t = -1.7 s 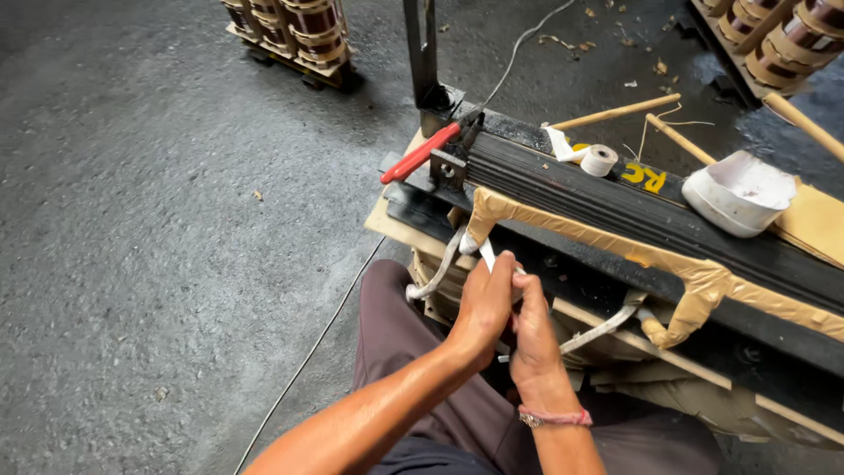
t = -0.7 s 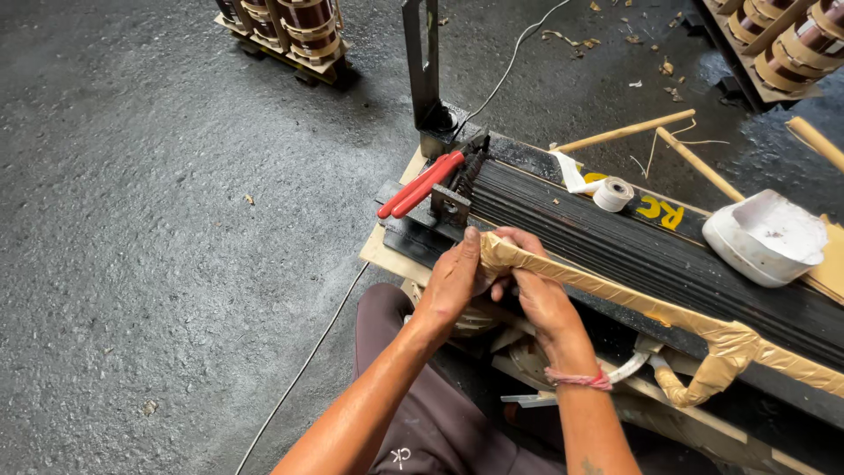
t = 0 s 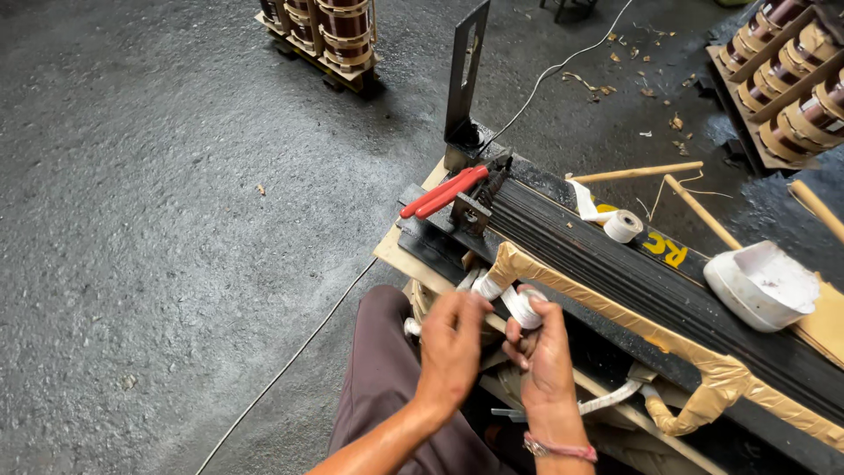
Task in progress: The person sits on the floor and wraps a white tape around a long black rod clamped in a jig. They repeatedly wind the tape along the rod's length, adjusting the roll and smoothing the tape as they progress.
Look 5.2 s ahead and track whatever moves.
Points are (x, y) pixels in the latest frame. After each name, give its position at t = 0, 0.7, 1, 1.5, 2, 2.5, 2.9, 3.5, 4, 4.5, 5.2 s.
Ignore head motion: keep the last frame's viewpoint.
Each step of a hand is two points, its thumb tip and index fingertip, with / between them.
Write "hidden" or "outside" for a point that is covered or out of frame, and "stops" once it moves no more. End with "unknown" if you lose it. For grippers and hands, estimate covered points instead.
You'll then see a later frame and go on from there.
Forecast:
white tape roll: (525, 307) (489, 284) (489, 245) (512, 272) (539, 304) (485, 270) (499, 235) (519, 258) (538, 279) (563, 314) (512, 272)
left hand: (483, 291)/(492, 297) (495, 276)/(492, 271) (490, 239)/(484, 239) (495, 219)/(531, 258) (525, 296)/(520, 281) (496, 266)/(488, 252) (506, 230)/(500, 231) (529, 239)/(538, 258) (502, 220)/(506, 239) (550, 318)/(542, 298) (530, 290)/(536, 252)
right hand: (542, 306)/(521, 299) (503, 317)/(497, 285) (538, 281)/(536, 270) (539, 260)/(520, 252) (569, 310)/(549, 314) (506, 324)/(513, 288) (525, 283)/(554, 251) (517, 284)/(530, 236) (525, 286)/(549, 268) (556, 313)/(589, 299) (521, 290)/(483, 265)

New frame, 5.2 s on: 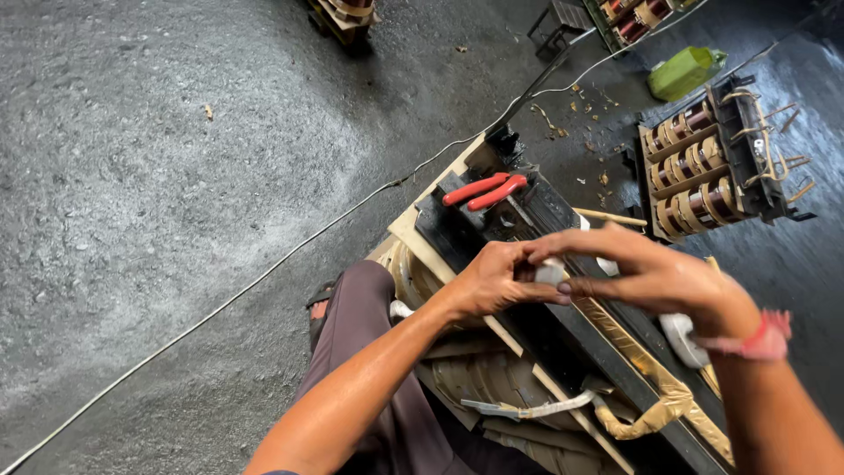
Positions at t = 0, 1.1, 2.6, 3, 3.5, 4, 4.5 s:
white tape roll: (550, 273) (600, 225) (558, 296) (582, 261) (579, 230) (555, 215) (546, 234)
left hand: (559, 293)/(564, 262) (547, 245)/(544, 255) (568, 272)/(561, 302) (533, 232)/(534, 243) (553, 243)/(560, 230) (528, 238)/(545, 198) (536, 250)/(561, 214)
right hand: (566, 291)/(533, 260) (601, 229)/(602, 206) (539, 308)/(567, 288) (568, 260)/(592, 252) (559, 227)/(588, 212) (538, 223)/(561, 213) (537, 233)/(542, 220)

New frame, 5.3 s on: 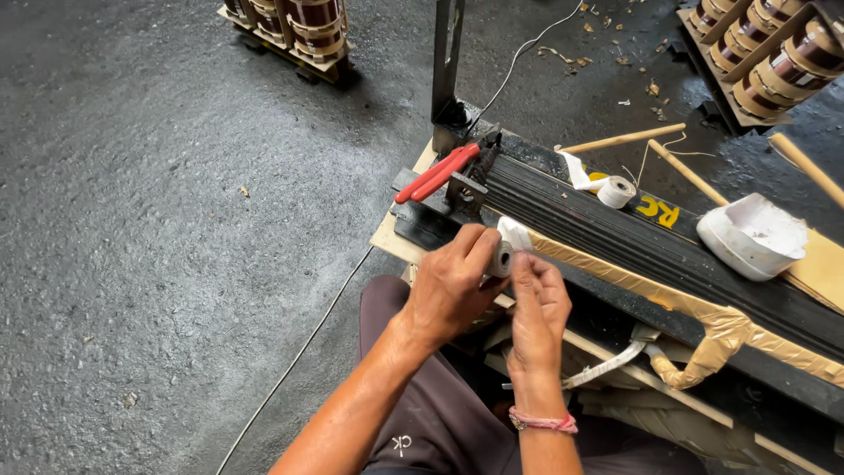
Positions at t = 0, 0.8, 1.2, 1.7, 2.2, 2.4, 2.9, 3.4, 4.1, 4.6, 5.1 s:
white tape roll: (500, 257) (539, 274) hidden hidden hidden (498, 228) (490, 239) hidden hidden hidden (566, 255)
left hand: (505, 275)/(499, 235) (493, 244)/(516, 218) (499, 250)/(552, 222) (495, 247)/(536, 225) (490, 247)/(516, 225) (491, 245)/(513, 217) (499, 248)/(494, 223) (506, 256)/(494, 245) (504, 255)/(492, 254) (519, 270)/(510, 242) (522, 247)/(524, 223)
right hand: (513, 260)/(512, 256) (557, 269)/(558, 270) (544, 237)/(537, 232) (536, 233)/(518, 218) (544, 231)/(516, 225) (547, 232)/(521, 225) (555, 232)/(526, 217) (573, 229)/(533, 223) (552, 262)/(540, 278) (531, 287)/(523, 253) (565, 278)/(565, 241)

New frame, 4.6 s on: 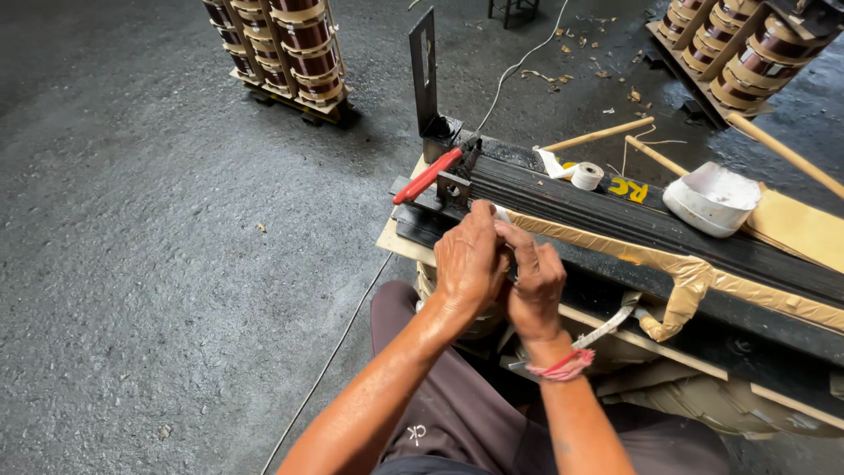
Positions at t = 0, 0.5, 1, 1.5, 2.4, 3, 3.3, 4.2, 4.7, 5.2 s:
white tape roll: hidden (543, 222) (544, 194) (545, 201) (528, 241) (517, 267) (519, 258) hidden hidden (518, 259)
left hand: (502, 241)/(490, 217) (500, 219)/(499, 198) (504, 212)/(503, 196) (548, 206)/(547, 186) (533, 203)/(528, 199) (506, 245)/(501, 231) (532, 270)/(513, 239) (541, 188)/(521, 184) (562, 203)/(544, 212) (517, 227)/(512, 223)
right hand: (514, 253)/(499, 221) (545, 243)/(540, 210) (559, 211)/(552, 185) (558, 223)/(556, 201) (531, 246)/(526, 236) (539, 265)/(513, 261) (540, 271)/(501, 260) (545, 242)/(525, 228) (547, 229)/(518, 221) (536, 262)/(515, 251)

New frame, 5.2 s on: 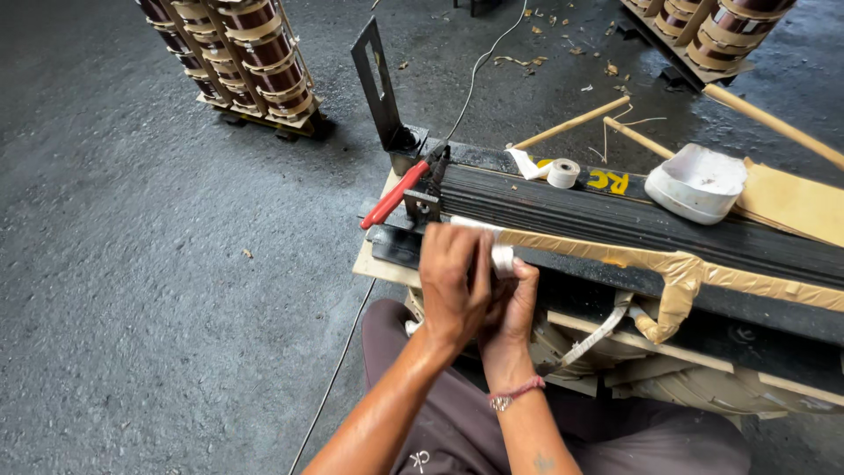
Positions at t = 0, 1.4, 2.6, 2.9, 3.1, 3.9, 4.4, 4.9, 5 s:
white tape roll: (502, 260) hidden (519, 258) (532, 248) (538, 227) (531, 258) (558, 211) hidden hidden
left hand: (491, 234)/(486, 230) (534, 206)/(515, 206) (498, 251)/(511, 218) (520, 278)/(541, 239) (531, 242)/(539, 204) (522, 227)/(536, 207) (564, 222)/(568, 198) (553, 204)/(542, 209) (552, 211)/(539, 209)
right hand: (520, 261)/(499, 251) (535, 247)/(519, 227) (503, 263)/(529, 256) (530, 255)/(541, 247) (538, 260)/(549, 255) (514, 267)/(542, 260) (533, 245)/(563, 248) (519, 235)/(544, 230) (519, 249)/(545, 243)

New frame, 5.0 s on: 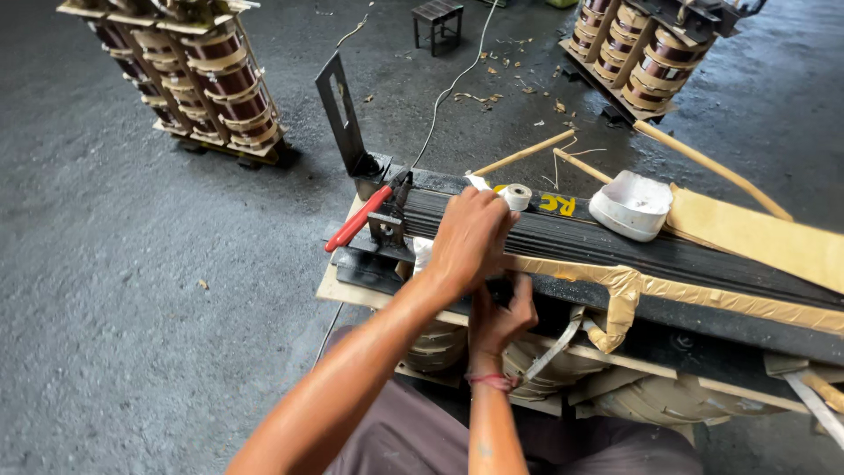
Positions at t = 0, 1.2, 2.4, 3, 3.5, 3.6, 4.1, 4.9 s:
white tape roll: hidden hidden hidden (534, 261) (550, 261) (550, 249) stops
left hand: (506, 232)/(495, 231) (506, 267)/(512, 281) (536, 240)/(526, 229) (541, 225)/(535, 220) (538, 271)/(546, 243) (543, 261)/(543, 237) (536, 253)/(531, 246) (557, 269)/(554, 228)
right hand: (478, 270)/(502, 264) (528, 270)/(549, 256) (499, 262)/(529, 252) (512, 254)/(536, 265) (545, 275)/(556, 282) (531, 280)/(549, 280) (508, 259)/(529, 257) (536, 263)/(557, 251)

